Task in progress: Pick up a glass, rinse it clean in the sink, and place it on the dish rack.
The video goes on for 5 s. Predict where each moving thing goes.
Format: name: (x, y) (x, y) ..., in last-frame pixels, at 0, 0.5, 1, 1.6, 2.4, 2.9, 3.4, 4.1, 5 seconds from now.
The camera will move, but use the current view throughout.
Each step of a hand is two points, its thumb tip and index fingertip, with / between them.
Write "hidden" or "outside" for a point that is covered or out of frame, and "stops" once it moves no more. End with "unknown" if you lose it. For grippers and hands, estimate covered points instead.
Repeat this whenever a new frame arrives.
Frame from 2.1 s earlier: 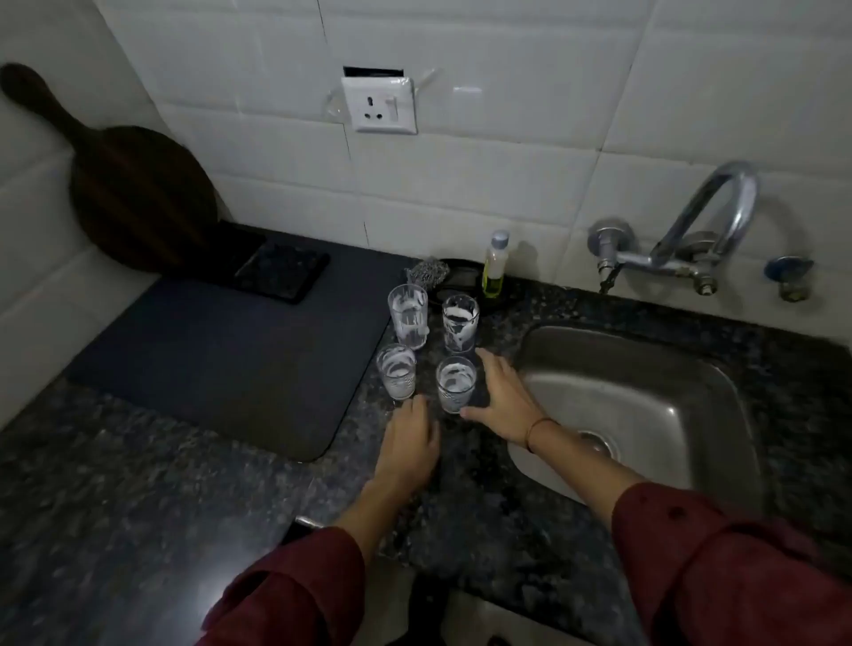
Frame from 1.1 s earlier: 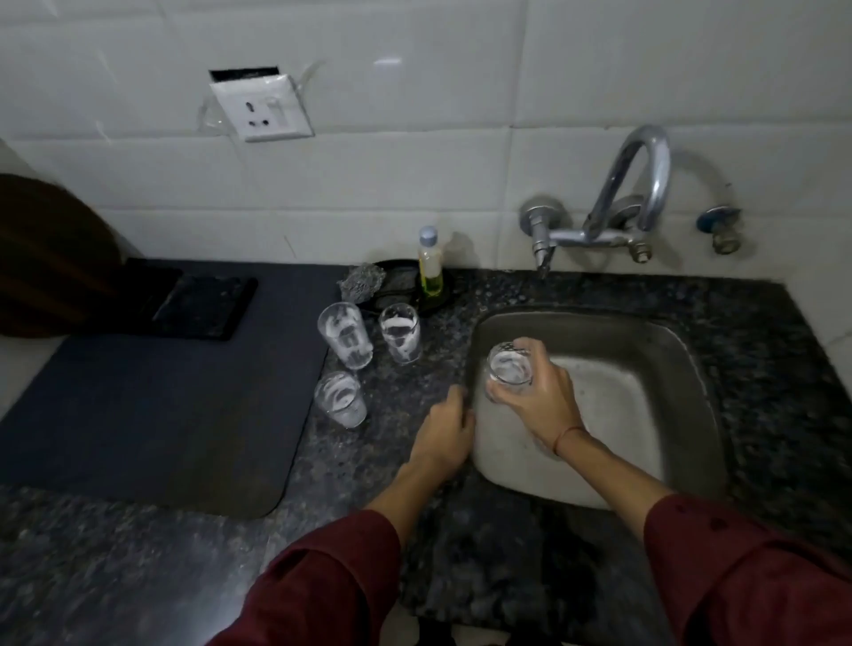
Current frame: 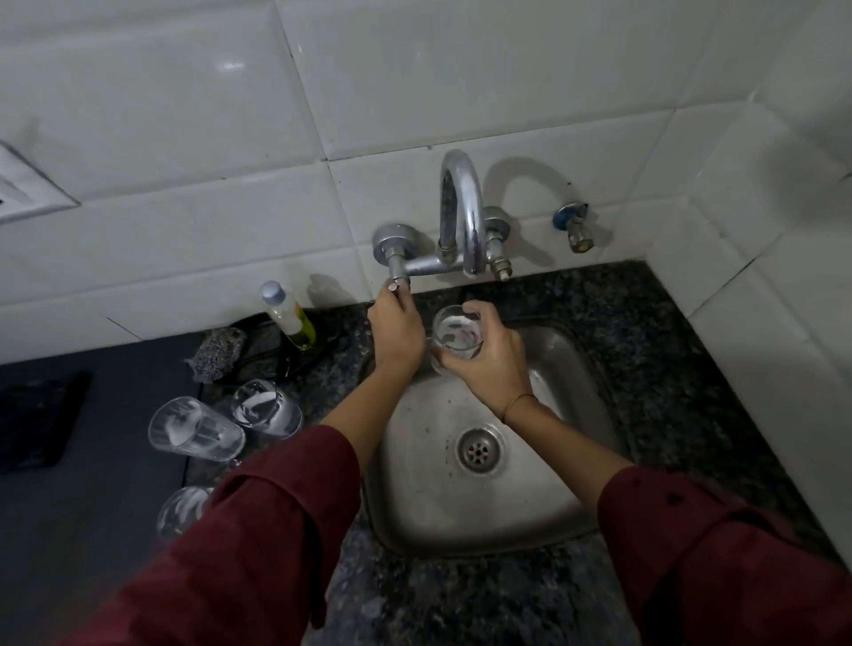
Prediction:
small clear glass: (455, 336) (455, 341) (451, 346) (462, 354) (455, 365) (446, 355) (449, 357) stops
left hand: (399, 284)/(410, 302) (397, 288)/(410, 304) (423, 323)/(447, 338) (427, 334)/(446, 355) (439, 345)/(454, 367) (426, 328)/(441, 356) (431, 333)/(451, 367) (430, 334)/(448, 355) (433, 326)/(444, 352)
right hand: (436, 349)/(464, 309) (433, 354)/(462, 313) (429, 356)/(457, 316) (456, 381)/(463, 383) (454, 391)/(438, 385) (445, 363)/(440, 359) (459, 384)/(445, 379) (457, 382)/(442, 375) (462, 364)/(448, 355)

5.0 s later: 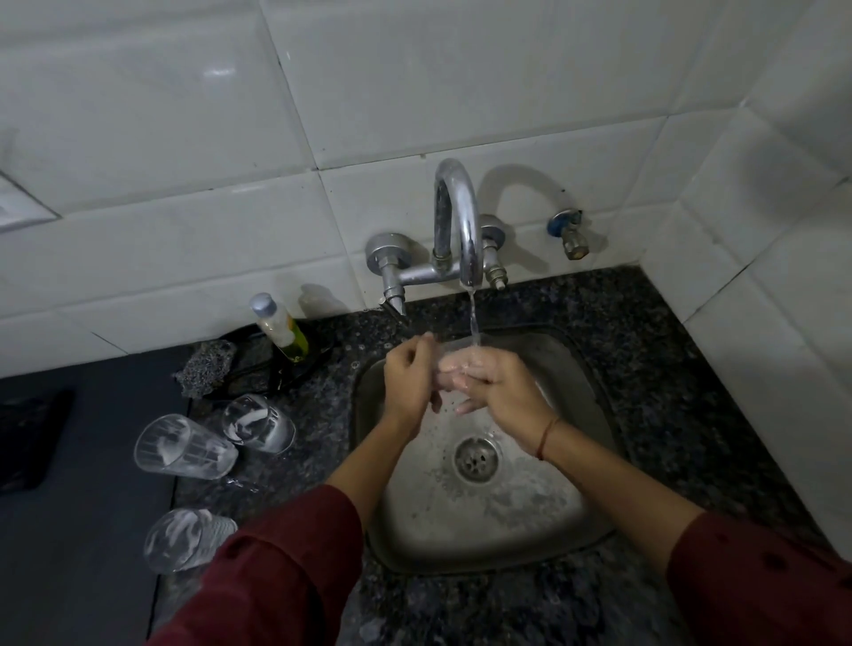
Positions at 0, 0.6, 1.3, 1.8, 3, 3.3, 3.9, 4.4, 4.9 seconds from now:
small clear glass: (451, 369) (450, 362) (452, 358) (449, 362) (452, 365) (455, 370) (483, 376) (449, 357) (462, 383)
left hand: (428, 337)/(440, 364) (428, 332)/(442, 350) (432, 326)/(448, 346) (423, 335)/(437, 356) (429, 340)/(445, 362) (423, 340)/(441, 367) (475, 344)/(468, 354) (424, 352)/(455, 358) (446, 352)/(470, 369)
right hand: (459, 376)/(445, 367) (453, 370)/(442, 360) (456, 369)/(446, 357) (449, 374)/(438, 365) (455, 387)/(443, 382) (457, 387)/(446, 381) (499, 348)/(498, 360) (446, 387)/(465, 345) (458, 413)/(459, 398)

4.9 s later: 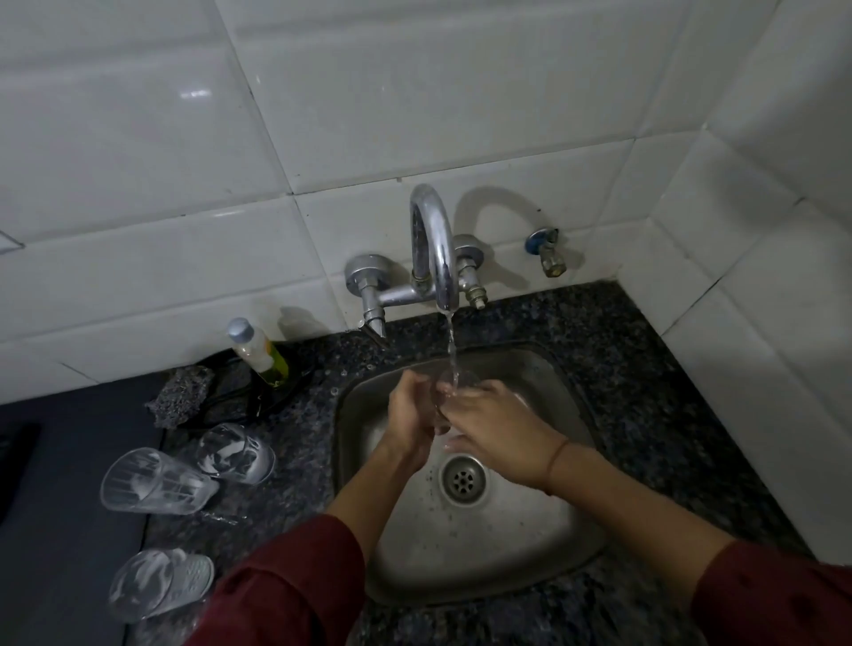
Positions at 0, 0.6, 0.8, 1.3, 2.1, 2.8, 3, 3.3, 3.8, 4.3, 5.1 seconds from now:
right hand: (440, 436)/(441, 420) (433, 407)/(426, 407) (441, 421)/(442, 423) (441, 404)/(440, 407) (441, 406)/(431, 407) (434, 413)/(422, 416) (453, 419)/(438, 416) (458, 410)/(435, 405) (466, 410)/(454, 414) (448, 412)/(443, 411) (423, 403)/(432, 417)

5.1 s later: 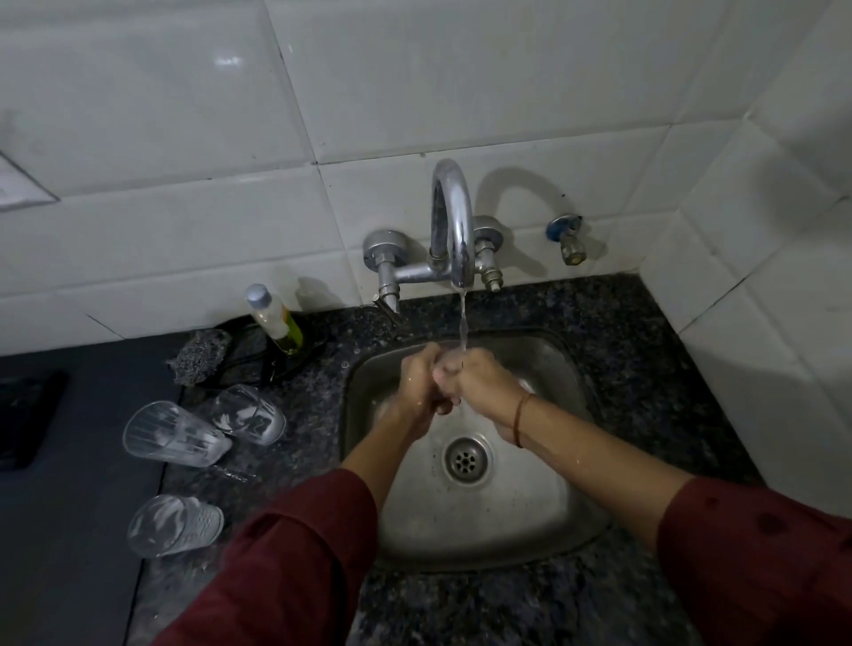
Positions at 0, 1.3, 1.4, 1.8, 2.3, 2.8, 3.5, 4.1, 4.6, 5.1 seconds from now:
small clear glass: (450, 373) (483, 379) (484, 381) (479, 387) (489, 384) (483, 379) (458, 370) (440, 353) (468, 381) (458, 382)
left hand: (442, 351)/(454, 370) (451, 348)/(486, 357) (459, 351)/(481, 356) (468, 410)/(455, 392) (497, 419)/(483, 392) (493, 407)/(477, 364) (460, 434)/(475, 419) (447, 373)/(443, 361) (461, 388)/(452, 388) (447, 394)/(453, 386)
right hand: (432, 379)/(439, 393) (486, 358)/(465, 368) (489, 359)/(467, 370) (474, 358)/(472, 378) (501, 358)/(499, 365) (487, 348)/(480, 359) (434, 385)/(437, 351) (454, 372)/(444, 363) (444, 407)/(442, 407) (431, 372)/(448, 398)

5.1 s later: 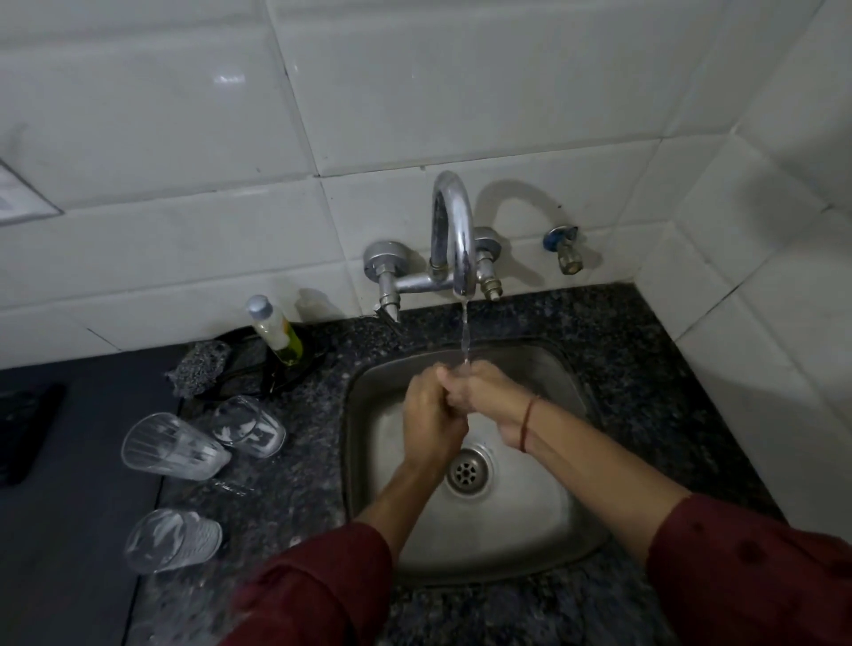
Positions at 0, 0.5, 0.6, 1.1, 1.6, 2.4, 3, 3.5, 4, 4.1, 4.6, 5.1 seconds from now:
small clear glass: (459, 390) (472, 407) (476, 394) (476, 376) (473, 396) (473, 405) (469, 403) (466, 420) (453, 400) (454, 403) (456, 394) (468, 397)
left hand: (448, 403)/(454, 394) (474, 432)/(483, 406) (474, 418)/(476, 406) (464, 429)/(483, 381) (451, 375)/(457, 429) (388, 332)/(389, 309) (401, 360)/(412, 351) (443, 378)/(457, 395) (428, 381)/(449, 402) (424, 381)/(440, 403) (415, 385)/(425, 418) (427, 398)/(435, 398)
right hand: (433, 380)/(450, 406) (446, 426)/(459, 428) (449, 416)/(456, 415) (451, 399)/(471, 343) (475, 364)/(459, 381) (451, 398)/(469, 400) (454, 382)/(470, 385) (437, 383)/(453, 393) (434, 422)/(458, 387) (429, 418)/(456, 390) (428, 395)/(465, 367) (440, 399)/(476, 359)

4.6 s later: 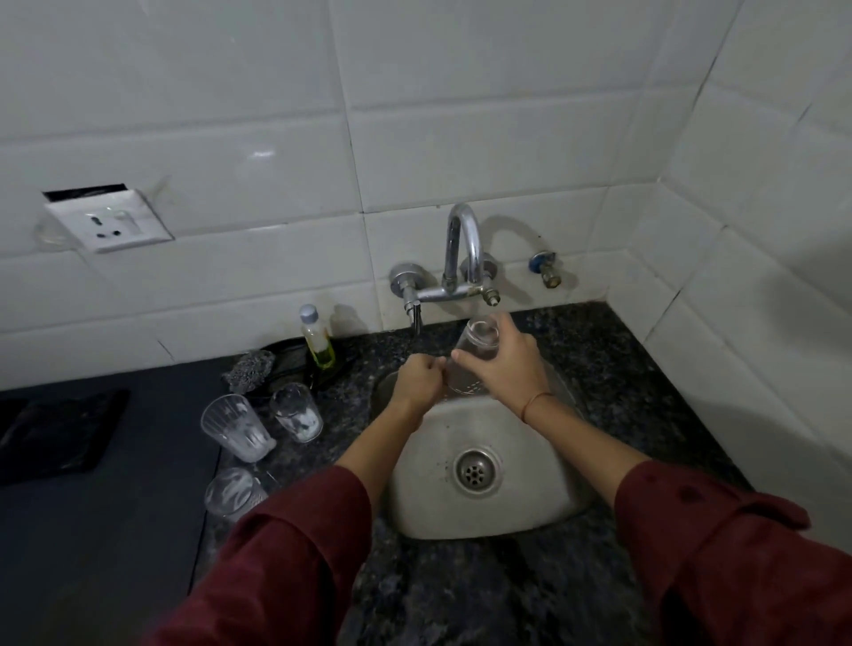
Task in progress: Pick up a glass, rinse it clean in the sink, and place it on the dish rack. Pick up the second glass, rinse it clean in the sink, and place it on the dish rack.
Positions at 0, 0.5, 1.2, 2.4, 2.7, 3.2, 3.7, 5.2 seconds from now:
small clear glass: (473, 353) (480, 352) (374, 381) (4, 397) (23, 400) stops
small clear glass: (236, 494) (236, 494) (236, 494) (236, 494) (236, 494) (236, 494) (236, 494) (460, 369)
left hand: (439, 360)/(448, 382) (449, 366)/(455, 368) (341, 392)/(344, 392) (42, 483)/(17, 475) (42, 479)/(3, 474) (95, 471)/(79, 460) (205, 502)/(194, 496) (427, 328)/(410, 328)
right hand: (453, 354)/(478, 335) (462, 353)/(486, 327) (348, 376)/(380, 355) outside (9, 419)/(13, 387) (53, 422)/(64, 407) (250, 457)/(225, 452) (443, 381)/(464, 354)

